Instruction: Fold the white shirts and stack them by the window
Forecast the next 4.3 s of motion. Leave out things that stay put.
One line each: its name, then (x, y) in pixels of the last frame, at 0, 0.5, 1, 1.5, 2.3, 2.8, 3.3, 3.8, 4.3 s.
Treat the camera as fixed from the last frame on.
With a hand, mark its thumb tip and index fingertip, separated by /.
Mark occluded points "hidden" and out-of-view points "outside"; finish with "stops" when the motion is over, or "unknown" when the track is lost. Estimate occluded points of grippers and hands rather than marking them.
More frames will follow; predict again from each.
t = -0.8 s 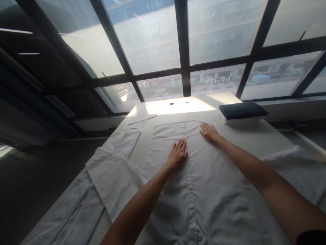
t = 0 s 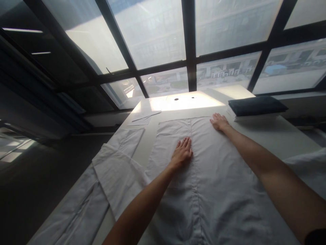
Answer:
left hand: (191, 150)/(191, 139) (190, 150)/(191, 139) (191, 150)/(191, 139) (183, 136)/(185, 129) (186, 127)/(187, 121) (185, 134)/(184, 128) (167, 138)/(165, 133) (171, 187)/(174, 173) (171, 194)/(174, 178)
right hand: (210, 119)/(212, 115) (189, 130)/(189, 124) (193, 125)/(195, 119) (189, 137)/(187, 130) (189, 137)/(187, 129) (188, 136)/(189, 128) (215, 132)/(217, 125) (219, 175)/(217, 161) (226, 183)/(222, 167)

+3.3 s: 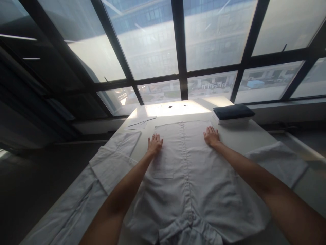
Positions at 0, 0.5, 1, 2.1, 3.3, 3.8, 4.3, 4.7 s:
white button-up shirt: (186, 167) (186, 167) (186, 167) (186, 167) hidden (187, 155) (190, 157) (187, 157)
left hand: (163, 140)/(161, 136) (167, 183)/(169, 170) (166, 188)/(169, 174) unknown
right hand: (204, 134)/(205, 128) (207, 169)/(206, 157) (213, 175)/(210, 162) (217, 163)/(216, 153) unknown

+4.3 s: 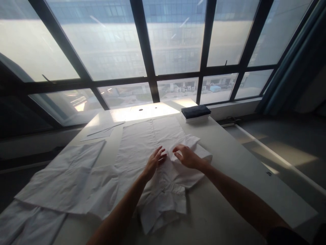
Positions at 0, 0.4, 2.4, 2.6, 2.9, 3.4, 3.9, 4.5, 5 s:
right hand: (178, 150)/(175, 151) (198, 140)/(197, 138) (203, 172)/(197, 158) (203, 174)/(196, 160) (203, 177)/(196, 162) (204, 174)/(197, 162) (207, 173)/(199, 161) (196, 147)/(193, 142) (191, 147)/(189, 140)

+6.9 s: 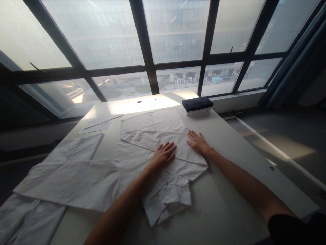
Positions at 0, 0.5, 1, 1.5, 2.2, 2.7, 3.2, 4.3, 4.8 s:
right hand: (188, 141)/(186, 133) (197, 135)/(195, 130) (194, 137)/(191, 131) (197, 142)/(195, 135) (192, 143)/(190, 138) (195, 137)/(193, 133) (191, 132)/(191, 134) (188, 135)/(192, 135) (186, 133)/(183, 128)

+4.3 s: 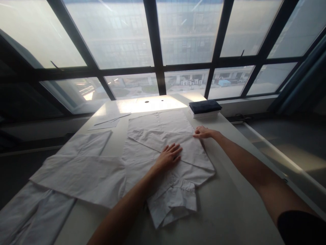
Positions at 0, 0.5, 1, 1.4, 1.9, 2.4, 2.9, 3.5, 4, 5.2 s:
right hand: (194, 137)/(198, 137) (192, 135)/(190, 130) (191, 134)/(192, 128) (176, 140)/(173, 134) (192, 127)/(195, 123) (190, 147)/(190, 139) (203, 147)/(201, 140) (200, 158)/(197, 148) (190, 145)/(193, 137) (191, 146)/(191, 138)

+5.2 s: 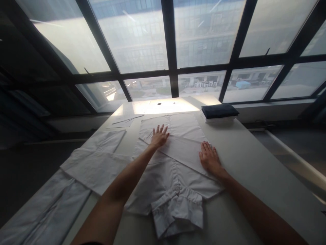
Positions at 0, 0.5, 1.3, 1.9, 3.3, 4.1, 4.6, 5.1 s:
left hand: (169, 134)/(168, 128) (187, 153)/(187, 144) (158, 138)/(156, 132) (158, 138)/(156, 132) unknown
right hand: (201, 152)/(202, 143) (204, 159)/(205, 149) (208, 159)/(209, 150) (206, 155)/(206, 147) (201, 160)/(203, 150) (200, 160)/(197, 151) stops

